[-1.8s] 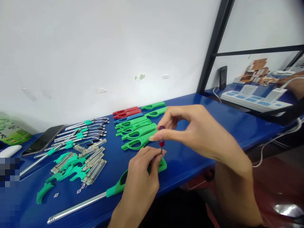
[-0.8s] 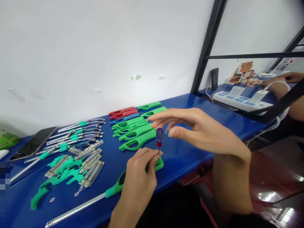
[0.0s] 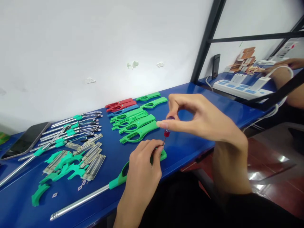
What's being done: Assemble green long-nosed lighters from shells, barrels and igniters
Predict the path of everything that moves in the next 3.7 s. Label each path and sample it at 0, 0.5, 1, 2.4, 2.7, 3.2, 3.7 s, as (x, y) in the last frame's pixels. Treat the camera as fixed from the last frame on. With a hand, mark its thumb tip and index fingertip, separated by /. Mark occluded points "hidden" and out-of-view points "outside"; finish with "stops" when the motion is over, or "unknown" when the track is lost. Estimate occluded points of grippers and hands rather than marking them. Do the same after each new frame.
assembled green long-nosed lighter: (116, 182) (115, 183) (115, 185) (114, 187) stops
small red and purple screwdriver: (167, 132) (166, 138) (167, 133) (160, 135) (159, 138) (159, 137) (156, 135)
right hand: (158, 128)/(179, 124) (164, 135)/(157, 139) (155, 126)/(157, 128) (155, 132)/(141, 124) (153, 130)/(150, 134) (155, 126)/(142, 126) (146, 127)/(142, 123)

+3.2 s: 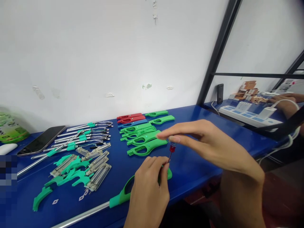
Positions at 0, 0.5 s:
right hand: (168, 138)/(156, 137) (160, 138)/(156, 134)

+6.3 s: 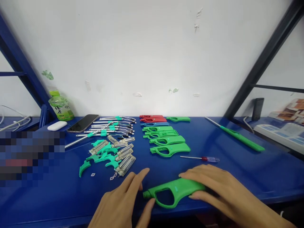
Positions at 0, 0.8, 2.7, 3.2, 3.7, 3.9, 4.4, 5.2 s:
green shell cover half: (177, 190) (197, 172) (220, 169) stops
green hollow shell base half: (177, 193) (171, 185) (171, 185) (171, 185) (169, 186) (170, 187) (169, 189) (173, 188)
metal barrel with teal collar and wired igniter: (88, 136) (88, 136) (129, 186) (137, 187) (136, 191) (134, 194) (138, 197) (139, 193)
left hand: (146, 195)/(150, 170) (143, 193)/(148, 186) (115, 198)/(130, 181) (122, 199)/(136, 177) (126, 201)/(140, 183) (121, 206)/(139, 187) (118, 209)/(142, 191) (118, 204)/(142, 186)
right hand: (192, 199)/(179, 178) (210, 181)/(204, 168) (202, 187)/(189, 159) (169, 178)/(165, 155) (169, 183)/(162, 177) (168, 189)/(162, 183) (167, 190)/(163, 185) (182, 191)/(181, 187)

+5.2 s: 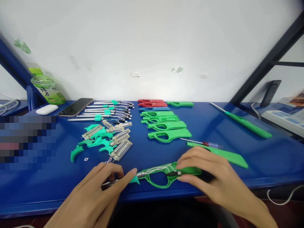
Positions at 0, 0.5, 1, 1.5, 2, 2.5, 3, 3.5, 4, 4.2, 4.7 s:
metal barrel with teal collar and wired igniter: (134, 178) (132, 176) (130, 177) (130, 177) (133, 175) (137, 175) (97, 185) (139, 172) stops
teal plastic trigger: hidden hidden hidden (103, 145) (139, 175) (161, 175) (165, 173) stops
left hand: (112, 188)/(137, 172) (116, 185)/(135, 165) (98, 156)/(101, 151) (100, 148)/(101, 150) (123, 176)/(131, 175) (144, 178)/(151, 180) (153, 169)/(159, 174) (148, 170)/(157, 170) (139, 169)/(157, 167) (138, 168)/(158, 166) (143, 170)/(159, 171)

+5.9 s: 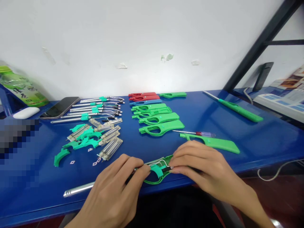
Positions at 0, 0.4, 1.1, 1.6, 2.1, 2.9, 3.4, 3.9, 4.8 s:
metal barrel with teal collar and wired igniter: (133, 171) (133, 173) (133, 169) (132, 169) (136, 170) (83, 189) (83, 188) (86, 182) (91, 179)
teal plastic trigger: (157, 170) (157, 171) (157, 169) (157, 169) (157, 169) (157, 170) (157, 170) (156, 172) (163, 167)
left hand: (131, 172)/(150, 169) (142, 173)/(151, 170) (142, 169)/(151, 169) (133, 169)/(151, 166) (134, 171)/(152, 166) (138, 171)/(152, 167) (136, 172)/(150, 168) (140, 173)/(152, 167) (148, 182)/(161, 168)
right hand: (173, 170)/(170, 170) (173, 170)/(170, 171) (173, 171)/(171, 170) (173, 170)/(170, 169) (172, 172)/(170, 170) (168, 161)/(168, 169) (166, 160)/(167, 166) (167, 160)/(167, 162) (175, 173)/(172, 173)

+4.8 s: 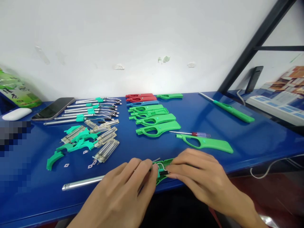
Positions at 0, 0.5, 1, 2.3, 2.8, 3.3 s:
metal barrel with teal collar and wired igniter: (86, 182) (82, 190) (78, 193) stops
teal plastic trigger: (159, 168) (160, 169) (159, 175) (155, 175) stops
left hand: (144, 184)/(158, 169) (151, 181)/(160, 172) (138, 178)/(159, 167) (132, 179)/(151, 172) (140, 181)/(150, 172) (143, 177)/(151, 175)

